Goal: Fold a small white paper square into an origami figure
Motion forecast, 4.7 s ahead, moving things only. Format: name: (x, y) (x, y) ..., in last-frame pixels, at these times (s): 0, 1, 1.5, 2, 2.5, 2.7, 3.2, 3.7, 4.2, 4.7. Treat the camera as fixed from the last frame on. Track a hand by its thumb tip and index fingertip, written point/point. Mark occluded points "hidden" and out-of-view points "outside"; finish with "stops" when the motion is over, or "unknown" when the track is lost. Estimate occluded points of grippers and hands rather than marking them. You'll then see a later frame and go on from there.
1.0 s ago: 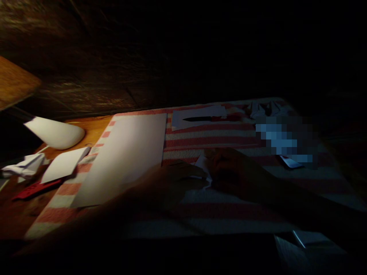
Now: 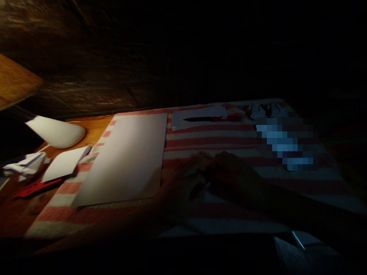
small white folded origami paper: (205, 179) (200, 174) (200, 171) (198, 169) (207, 170) (205, 168) (202, 165) (211, 171) (204, 170) (202, 158)
left hand: (204, 186)/(207, 189) (201, 185)/(203, 185) (203, 183)/(203, 184) (201, 182)/(200, 166) (198, 190)/(207, 187) (198, 189)/(208, 187) (196, 190)/(209, 188) (194, 186)/(212, 186) (198, 168)/(210, 167) (203, 152)/(200, 156)
right hand: (207, 185)/(204, 180) (210, 183)/(209, 182) (207, 183)/(210, 178) (207, 181)/(206, 158) (214, 175)/(213, 160) (216, 178)/(216, 167) (210, 172)/(213, 164) (221, 176)/(215, 174) (216, 178)/(213, 169) (204, 150)/(207, 152)

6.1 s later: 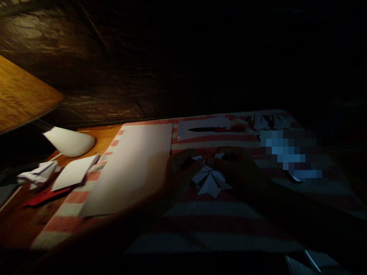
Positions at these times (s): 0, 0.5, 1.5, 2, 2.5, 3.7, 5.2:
small white folded origami paper: (210, 177) (209, 168) (215, 167) (205, 161) (203, 161) (203, 167) (205, 184)
left hand: (205, 162)/(202, 163) (205, 160)/(200, 163) (195, 165)/(199, 146) (209, 174)/(199, 152) (209, 174)/(201, 155) (201, 158)/(201, 159) (196, 169)/(203, 169)
right hand: (206, 163)/(213, 162) (210, 157)/(216, 157) (216, 166)/(215, 162) (217, 153)/(214, 144) (208, 161)/(208, 154) (210, 161)/(212, 162) (220, 177)/(213, 177)

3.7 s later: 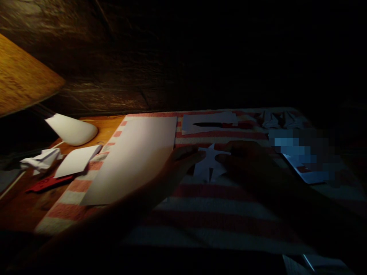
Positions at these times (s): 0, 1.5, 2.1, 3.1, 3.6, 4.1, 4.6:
small white folded origami paper: (209, 163) (209, 180) (211, 183) (210, 182) (213, 185) stops
left hand: (207, 153)/(206, 155) (200, 164)/(207, 165) (198, 186)/(210, 188) (197, 181)/(202, 177) (202, 184)/(207, 186) (209, 182)/(206, 188) (211, 184)/(212, 184)
right hand: (216, 157)/(218, 158) (224, 174)/(217, 174) (222, 178)/(218, 180) (222, 179)/(218, 182) (223, 180)/(216, 183) (222, 182)/(211, 184) (221, 186)/(218, 189)

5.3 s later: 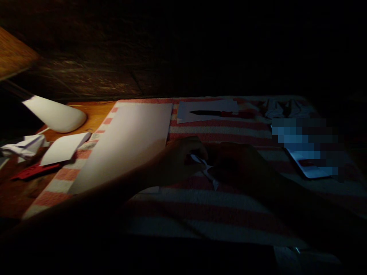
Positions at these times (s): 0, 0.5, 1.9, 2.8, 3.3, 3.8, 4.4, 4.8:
small white folded origami paper: (206, 168) (204, 167) (213, 142) (213, 149) (211, 157) (213, 150) (214, 153) (211, 158)
left hand: (203, 167)/(205, 162) (201, 161)/(202, 157) (204, 148)/(192, 143) (213, 167)/(207, 159) (212, 161)/(207, 163) (210, 151)/(207, 154) (212, 154)/(210, 139) (212, 165)/(209, 131)
right hand: (212, 170)/(215, 171) (213, 171)/(206, 163) (218, 146)/(225, 135) (219, 159)/(223, 135) (216, 154)/(221, 132) (224, 143)/(224, 127) (223, 159)/(222, 158) (223, 167)/(219, 166)

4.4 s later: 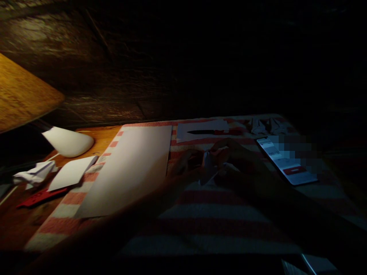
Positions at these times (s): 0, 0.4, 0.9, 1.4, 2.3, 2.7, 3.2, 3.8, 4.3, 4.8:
small white folded origami paper: (210, 168) (208, 173) (203, 170) (208, 162) (204, 159) (204, 163) (207, 165) (211, 174) (216, 175) (209, 167)
left hand: (209, 169)/(206, 156) (209, 179)/(205, 149) (204, 174)/(211, 158) (199, 161)/(205, 151) (195, 159)/(184, 160) (200, 164)/(195, 154) (194, 163)/(196, 159) (208, 179)/(200, 172) (212, 182)/(210, 176) (208, 171)/(205, 160)
right hand: (218, 173)/(216, 172) (217, 180)/(214, 179) (219, 181)/(215, 184) unknown

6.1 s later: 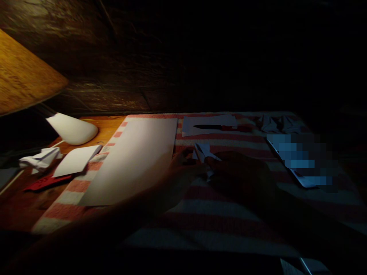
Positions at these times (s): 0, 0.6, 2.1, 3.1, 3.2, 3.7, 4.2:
small white folded origami paper: (205, 157) (207, 158) (217, 159) (213, 155) (213, 155) (213, 156) (215, 162)
left hand: (210, 166)/(204, 152) (216, 166)/(209, 154) (215, 165)/(208, 171) (214, 165)/(204, 161) (214, 165)/(205, 162) (212, 162)/(207, 163) (209, 161)/(203, 165)
right hand: (213, 178)/(207, 165) (218, 177)/(216, 172) (217, 165)/(229, 166) (217, 170)/(221, 170) (216, 171)/(222, 172) (216, 165)/(226, 170) (217, 166)/(222, 161)

